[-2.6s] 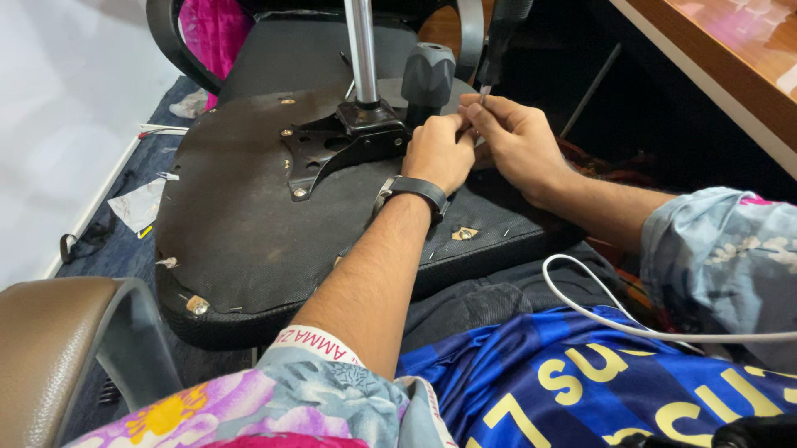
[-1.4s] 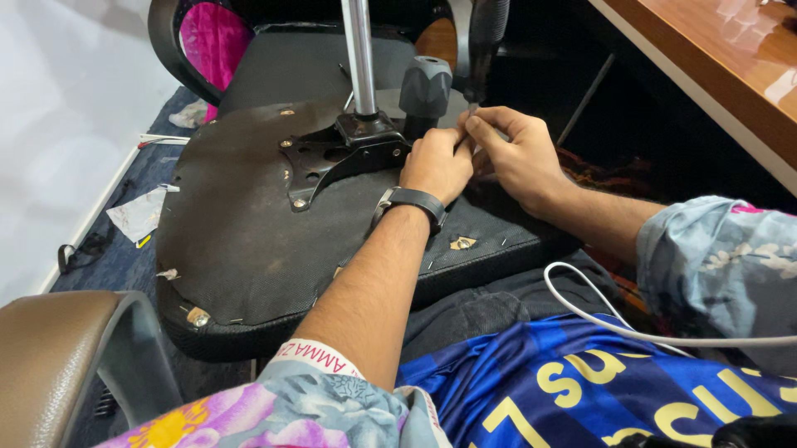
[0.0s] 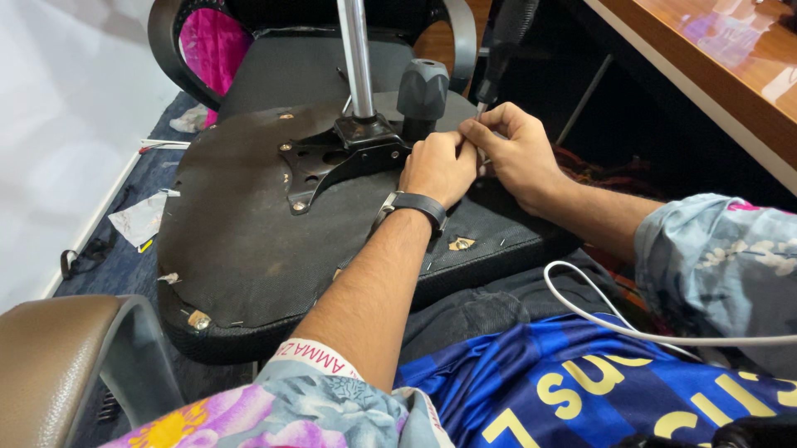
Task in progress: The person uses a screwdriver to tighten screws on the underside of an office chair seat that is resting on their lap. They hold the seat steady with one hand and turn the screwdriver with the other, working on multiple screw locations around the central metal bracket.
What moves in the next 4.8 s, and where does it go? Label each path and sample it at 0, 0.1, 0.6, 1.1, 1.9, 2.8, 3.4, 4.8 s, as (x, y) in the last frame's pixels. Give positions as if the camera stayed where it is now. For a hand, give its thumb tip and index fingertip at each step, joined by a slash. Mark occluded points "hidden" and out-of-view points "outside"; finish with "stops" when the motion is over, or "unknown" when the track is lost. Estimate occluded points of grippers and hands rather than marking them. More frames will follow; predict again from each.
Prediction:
black-handled screwdriver: (489, 87) (492, 88) (488, 92) (470, 93) (480, 92) (488, 91) (479, 95) (467, 92)
left hand: (473, 140)/(470, 152) (476, 141)/(471, 151) (478, 146)/(469, 147) (470, 142)/(466, 146) (473, 142)/(472, 141) (474, 140)/(463, 144) (469, 141)/(465, 140) (467, 136)/(463, 132)
right hand: (467, 123)/(469, 130) (468, 123)/(472, 130) (465, 121)/(461, 129) (474, 125)/(468, 114) (469, 127)/(462, 121) (468, 124)/(468, 133) (467, 126)/(471, 128) (460, 126)/(455, 122)

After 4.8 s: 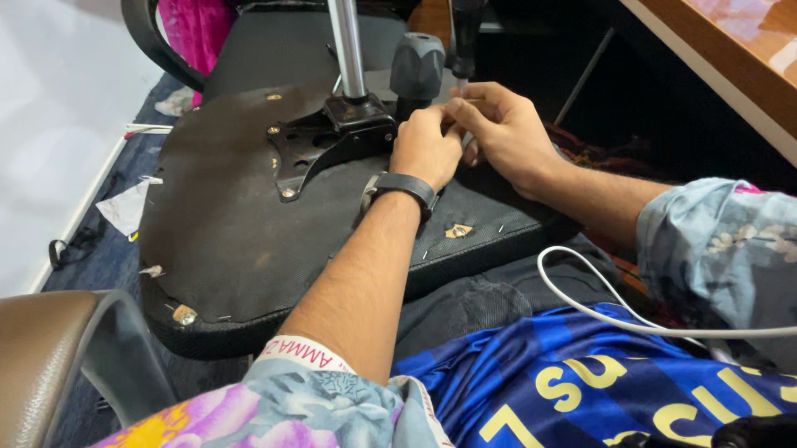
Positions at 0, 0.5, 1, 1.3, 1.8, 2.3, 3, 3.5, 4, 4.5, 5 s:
black-handled screwdriver: (463, 67) (486, 68) (475, 62) (493, 65) (484, 63) (477, 66) (473, 68) (478, 65) (485, 62) (480, 60) (476, 61)
right hand: (456, 105)/(451, 101) (459, 103)/(448, 98) (464, 102)/(453, 100) (468, 101)/(479, 98) (466, 101)/(463, 92) (459, 103)/(458, 104) (461, 107)/(457, 106) (463, 99)/(475, 99) (469, 98)/(463, 90) stops

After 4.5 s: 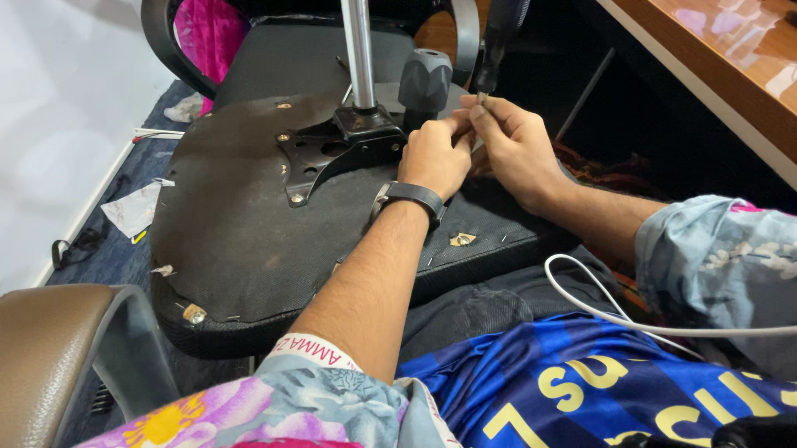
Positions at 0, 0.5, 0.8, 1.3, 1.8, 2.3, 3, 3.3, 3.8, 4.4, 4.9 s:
left hand: (473, 131)/(471, 123) (474, 129)/(470, 123) (472, 131)/(464, 129) (477, 133)/(466, 137) (471, 134)/(471, 127) (474, 135)/(471, 139) (473, 140)/(468, 138) (475, 133)/(472, 141) (475, 132)/(471, 139) (474, 128)/(471, 130) (477, 130)/(472, 138)
right hand: (478, 114)/(465, 107) (476, 111)/(465, 107) (472, 113)/(471, 115) (474, 115)/(483, 109) (474, 115)/(472, 103) (484, 110)/(470, 102) (467, 120)/(472, 122) (471, 118)/(458, 114) stops

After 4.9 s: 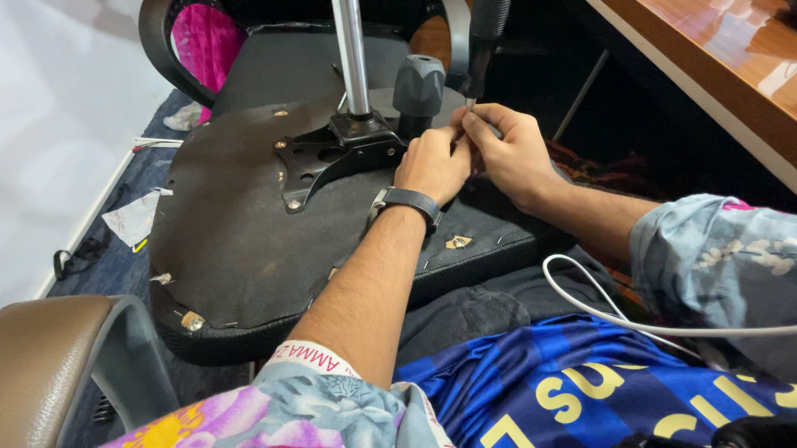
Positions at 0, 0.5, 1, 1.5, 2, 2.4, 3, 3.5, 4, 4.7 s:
right hand: (465, 116)/(453, 117) (462, 123)/(453, 125) (464, 122)/(455, 119) (466, 119)/(457, 115) (470, 119)/(458, 118) (459, 122)/(460, 127) (462, 124)/(472, 127) (461, 124)/(470, 116) stops

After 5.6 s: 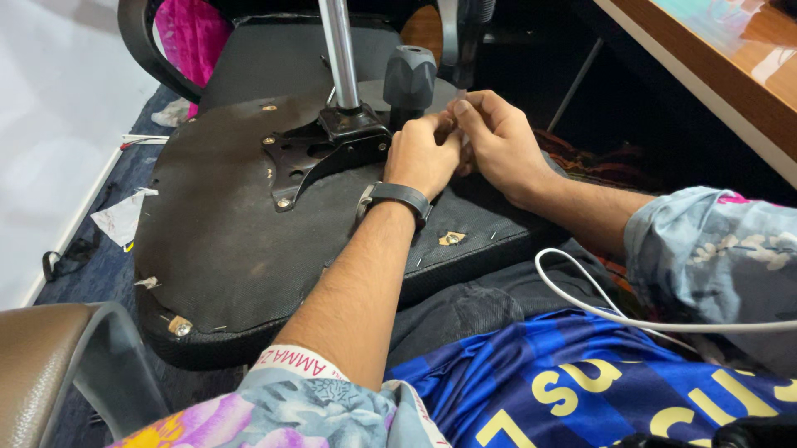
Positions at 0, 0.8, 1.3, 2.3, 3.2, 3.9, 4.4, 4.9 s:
black-handled screwdriver: (464, 72) (455, 79) (482, 78) (462, 76) (458, 83) (464, 81) (470, 83) (457, 83)
left hand: (461, 126)/(453, 119) (457, 134)/(453, 139) (463, 129)/(462, 136) (459, 129)/(456, 143) (456, 137)/(452, 142) (464, 124)/(463, 138) (466, 131)/(461, 142) (458, 130)/(454, 133)

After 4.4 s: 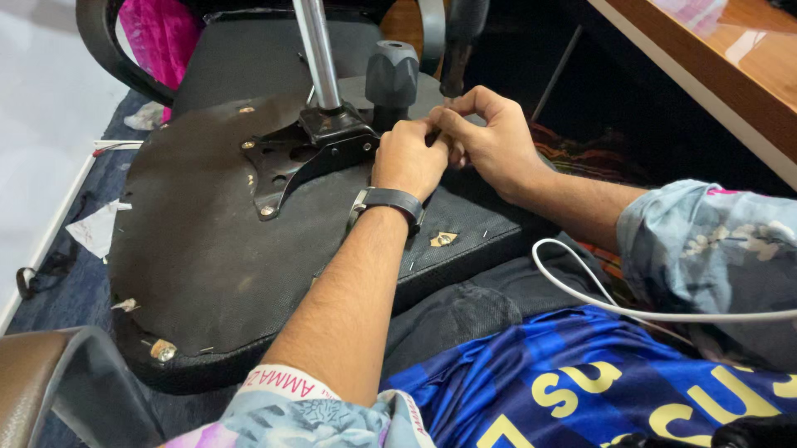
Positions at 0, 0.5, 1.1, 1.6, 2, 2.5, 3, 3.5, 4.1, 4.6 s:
black-handled screwdriver: (453, 80) (441, 80) (450, 74) (454, 77) (454, 74) (453, 71) (430, 66) (447, 80) (446, 89) (466, 74)
left hand: (451, 129)/(447, 140) (444, 128)/(440, 131) (445, 125)/(442, 135) (447, 126)/(440, 135) (443, 129)/(445, 140) (447, 122)/(441, 128) (436, 130)/(436, 126) (444, 129)/(433, 129) (448, 126)/(437, 122) (449, 129)/(445, 123)
right hand: (439, 114)/(441, 119) (440, 120)/(444, 108) (440, 113)/(447, 104) (438, 118)/(444, 120) (442, 115)/(443, 103) (446, 106)/(433, 113) (443, 112)/(435, 98) (442, 113)/(431, 111) (438, 117)/(434, 120) (446, 108)/(446, 110)

